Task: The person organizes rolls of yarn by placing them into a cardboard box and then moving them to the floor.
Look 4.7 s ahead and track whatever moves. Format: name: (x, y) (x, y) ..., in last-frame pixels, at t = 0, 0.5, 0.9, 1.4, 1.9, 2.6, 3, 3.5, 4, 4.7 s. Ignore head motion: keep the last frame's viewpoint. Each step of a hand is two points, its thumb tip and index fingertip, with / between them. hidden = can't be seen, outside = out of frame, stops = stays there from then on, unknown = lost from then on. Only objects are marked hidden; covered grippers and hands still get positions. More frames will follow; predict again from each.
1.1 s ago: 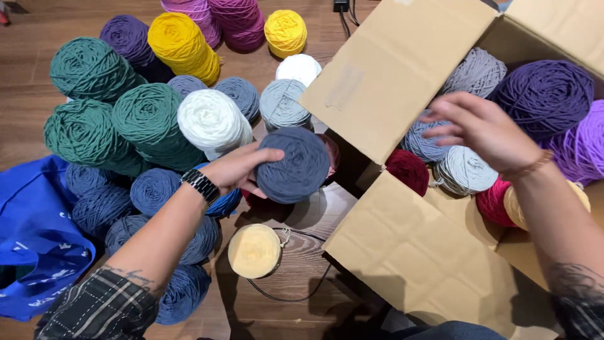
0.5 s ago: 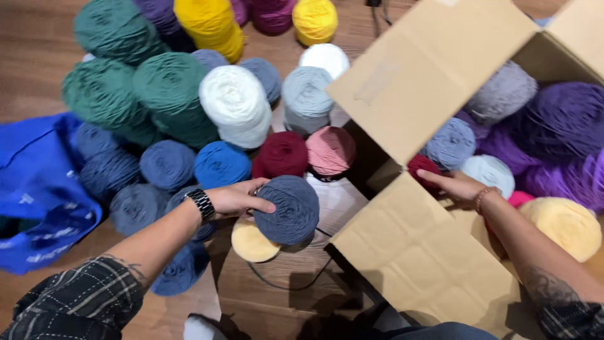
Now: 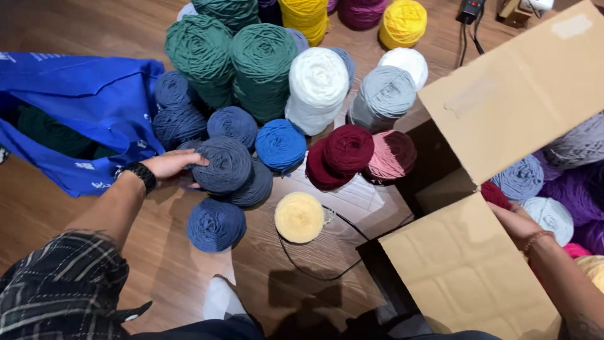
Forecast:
slate blue-gray yarn roll: (223, 164) (235, 160) stops
large burgundy yarn roll: (493, 195) (576, 188) (560, 154) (410, 148) (364, 144) (342, 158) stops
small burgundy yarn roll: (349, 148) (349, 148) (349, 148) (366, 142) (287, 139) (349, 132) stops
pale yellow yarn roll: (591, 271) (591, 271) (591, 271) (591, 271) (591, 271) (591, 271) (591, 271) (591, 271) outside (546, 126)
left hand: (204, 160)/(211, 159) (224, 141)/(229, 130) (311, 138)/(307, 128) (356, 165)/(364, 111) (300, 157)/(282, 111) (345, 170)/(359, 102) (409, 139)/(402, 107) (491, 114)/(482, 110) (519, 114)/(512, 110) (559, 128)/(534, 95)
right hand: (487, 203)/(493, 206) (591, 189)/(589, 176) (582, 166)/outside (420, 144)/(413, 154) (371, 141)/(385, 148) (529, 160)/(492, 145) outside (565, 223)/(584, 216) outside outside

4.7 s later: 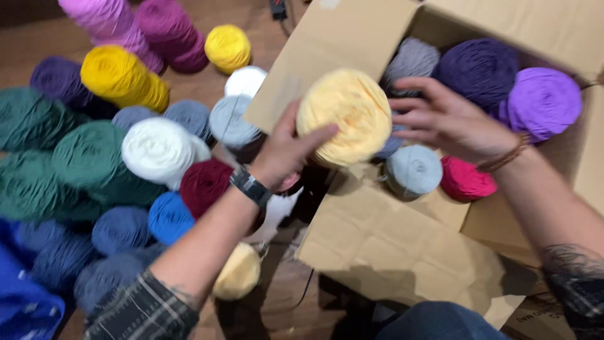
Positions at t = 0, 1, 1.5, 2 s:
pale yellow yarn roll: (344, 117) (216, 264) (212, 283) (212, 283)
hot pink yarn roll: (467, 178) (456, 188) (455, 205) (370, 134)
left hand: (336, 128)/(318, 99) (203, 266)/(208, 232) (136, 228)/(139, 221) (113, 217)/(119, 207)
right hand: (409, 122)/(398, 95) (448, 188)/(464, 162) (458, 211)/(452, 188) (356, 124)/(342, 83)

